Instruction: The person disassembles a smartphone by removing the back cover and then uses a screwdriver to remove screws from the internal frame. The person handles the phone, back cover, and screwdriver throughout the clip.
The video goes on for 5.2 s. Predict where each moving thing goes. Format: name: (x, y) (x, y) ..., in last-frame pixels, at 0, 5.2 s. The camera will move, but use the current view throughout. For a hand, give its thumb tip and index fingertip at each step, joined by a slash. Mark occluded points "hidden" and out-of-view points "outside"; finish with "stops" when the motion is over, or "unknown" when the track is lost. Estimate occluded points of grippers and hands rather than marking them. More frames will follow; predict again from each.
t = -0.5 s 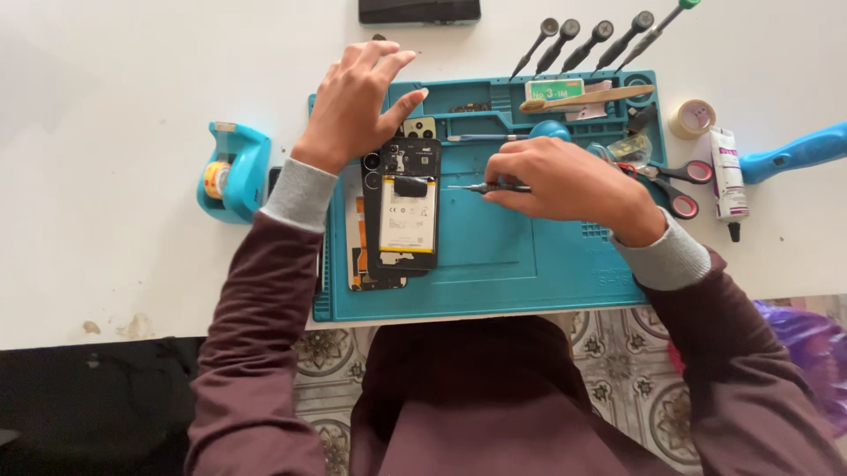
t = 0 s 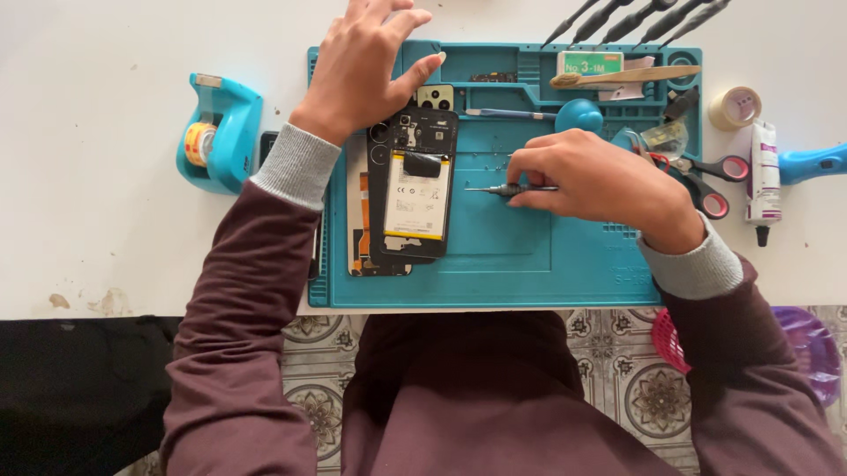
left hand: (436, 61)/(419, 17) (431, 50)/(413, 54)

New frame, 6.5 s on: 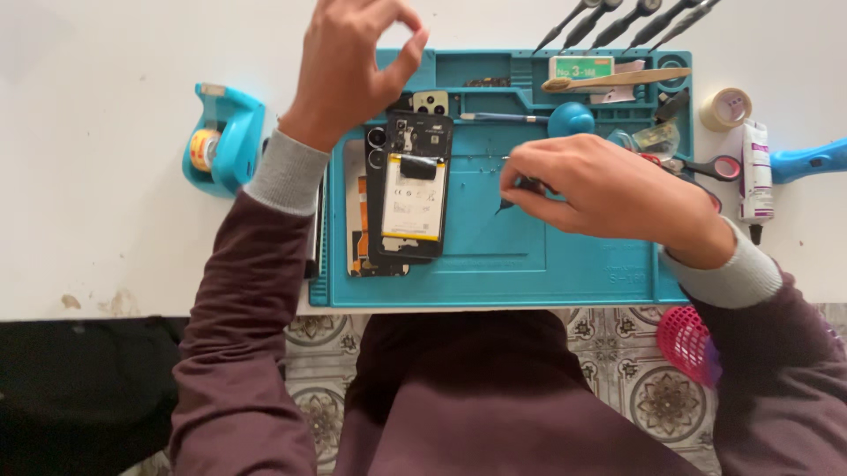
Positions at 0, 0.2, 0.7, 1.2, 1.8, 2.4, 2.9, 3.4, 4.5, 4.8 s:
opened black smartphone with exposed battery: (416, 185) (416, 185) (422, 183) (407, 184) (426, 195) (460, 235) (470, 240) (472, 246) (477, 247) (480, 245)
gray precision screwdriver: (524, 188) (512, 178) (529, 134) (541, 129) (545, 126) (515, 152) (524, 150) (531, 150) (536, 136) (541, 134)
left hand: (422, 37)/(410, 35) (424, 115)/(369, 112) (462, 217)/(381, 181) (418, 200)/(389, 196) (413, 210)/(423, 162) (416, 217)/(485, 210) (430, 219)/(491, 208) (436, 216)/(501, 222) (444, 209)/(507, 219) (448, 208)/(511, 224)
right hand: (513, 200)/(515, 183) (495, 197)/(507, 167) (512, 151)/(530, 125) (526, 138)/(552, 119) (540, 132)/(572, 118) (503, 163)/(526, 142) (507, 153)/(534, 145) (512, 160)/(529, 138) (506, 151)/(524, 119) (508, 158)/(521, 109)

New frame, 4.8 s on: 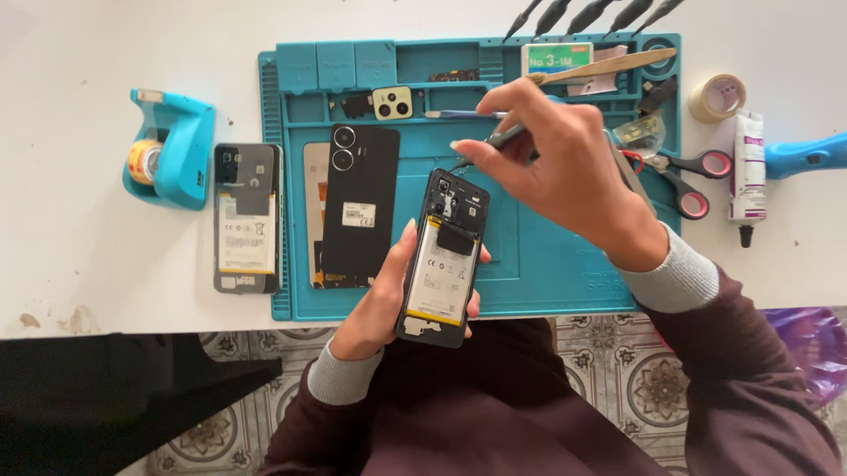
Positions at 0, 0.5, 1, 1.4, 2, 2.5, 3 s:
opened black smartphone with exposed battery: (443, 258) (442, 256) (442, 256) (434, 251) (378, 241) (395, 243) (396, 241)
gray precision screwdriver: (502, 139) (500, 145) (497, 144) (518, 125) (475, 168) (475, 171) (483, 164)
left hand: (405, 221)/(476, 234) (402, 221)/(477, 236) (404, 223)/(472, 226) (391, 232)/(455, 211) (315, 265)/(372, 179) (334, 261)/(402, 183) (341, 255)/(402, 182)
right hand: (463, 168)/(476, 113) (465, 175)/(468, 114) (471, 174)/(483, 118) (497, 131)/(517, 97) (452, 183)/(481, 168) (451, 184)/(480, 168) (458, 178)/(490, 162)

